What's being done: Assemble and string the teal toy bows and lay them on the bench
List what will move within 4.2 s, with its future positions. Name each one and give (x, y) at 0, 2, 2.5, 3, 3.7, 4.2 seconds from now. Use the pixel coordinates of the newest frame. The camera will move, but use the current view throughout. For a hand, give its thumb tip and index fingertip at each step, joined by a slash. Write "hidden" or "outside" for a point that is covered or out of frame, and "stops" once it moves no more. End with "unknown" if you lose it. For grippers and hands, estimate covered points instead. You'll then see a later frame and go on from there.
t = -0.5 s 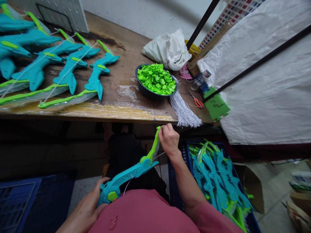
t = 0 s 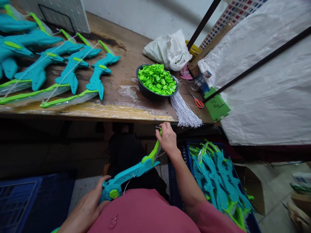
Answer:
teal and green toy bow: (114, 188) outside outside outside outside outside
white bowstring: (160, 155) hidden hidden hidden (103, 203) (110, 196)

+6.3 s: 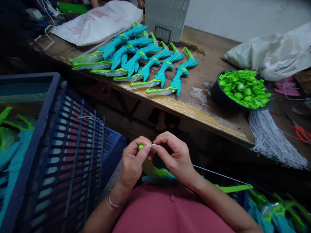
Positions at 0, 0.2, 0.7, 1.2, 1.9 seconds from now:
white bowstring: (200, 168) (206, 171) (205, 169) (200, 167) (201, 168)

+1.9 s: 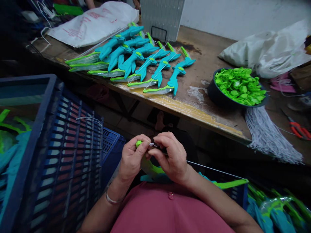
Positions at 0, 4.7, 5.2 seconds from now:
teal and green toy bow: (159, 175) (125, 50) (125, 50)
right hand: (152, 148)/(152, 144) (218, 84)/(219, 87) unknown

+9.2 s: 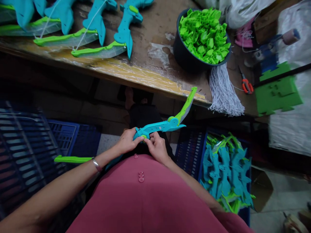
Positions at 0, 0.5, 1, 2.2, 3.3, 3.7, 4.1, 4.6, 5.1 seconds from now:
teal and green toy bow: (141, 135) (134, 135) hidden (128, 156) (138, 166) (137, 164) (134, 159) (139, 153) (140, 138)
small green plastic cap: (144, 137) (134, 137) hidden hidden hidden hidden hidden hidden hidden
small green plastic cap: hidden hidden hidden (135, 162) (140, 172) (140, 169) (136, 165) (138, 158) (140, 142)
left hand: (144, 136)/(138, 136) (136, 135)/(135, 129) unknown
right hand: (145, 138)/(149, 139) (161, 132)/(161, 134) (209, 43)/(205, 49) (136, 159)/(132, 162) (137, 176)/(136, 163) (138, 177)/(136, 161) (137, 167)/(134, 159) (139, 160)/(138, 152) (141, 144)/(144, 138)

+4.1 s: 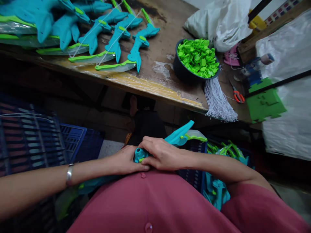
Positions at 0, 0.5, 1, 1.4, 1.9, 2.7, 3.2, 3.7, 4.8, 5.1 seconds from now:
teal and green toy bow: (140, 155) (143, 152) (144, 139) (145, 138) (142, 138) (145, 147) (140, 149) (138, 153) (136, 133) (140, 134)
small green plastic cap: (142, 160) (143, 157) (144, 143) (145, 142) (142, 138) (141, 146) (140, 152) hidden hidden hidden
left hand: (148, 168)/(139, 167) (148, 164)/(142, 163) (148, 147)/(142, 142) (145, 144)/(143, 142) (145, 143)/(143, 141) (148, 147)/(143, 150) (138, 153)/(142, 147) (132, 157)/(141, 146) (137, 141)/(134, 139) (139, 140)/(143, 139)
right hand: (143, 162)/(140, 154) (144, 158)/(143, 151) (145, 144)/(148, 140) (146, 142)/(149, 140) (141, 139)/(148, 139) (145, 155)/(149, 149) (182, 82)/(181, 76) (196, 81)/(194, 79) unknown

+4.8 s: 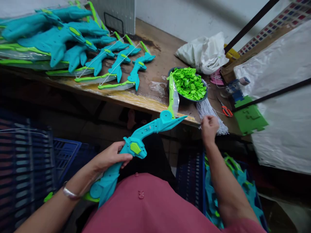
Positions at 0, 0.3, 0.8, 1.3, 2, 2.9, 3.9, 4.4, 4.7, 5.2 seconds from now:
teal and green toy bow: (134, 148) (138, 149) (134, 167) (128, 169) hidden (133, 169) (149, 157) (149, 159) (147, 164) (142, 174)
white bowstring: hidden (140, 159) (145, 163) (144, 165) (176, 147) (175, 146) (198, 132) (178, 144) (138, 168) (137, 171)
small green plastic cap: (135, 148) (139, 149) (135, 168) (128, 171) hidden (135, 173) hidden hidden hidden hidden
left hand: (134, 156)/(131, 154) (136, 155)/(140, 153) (131, 175)/(137, 173) (125, 176)/(124, 176) unknown

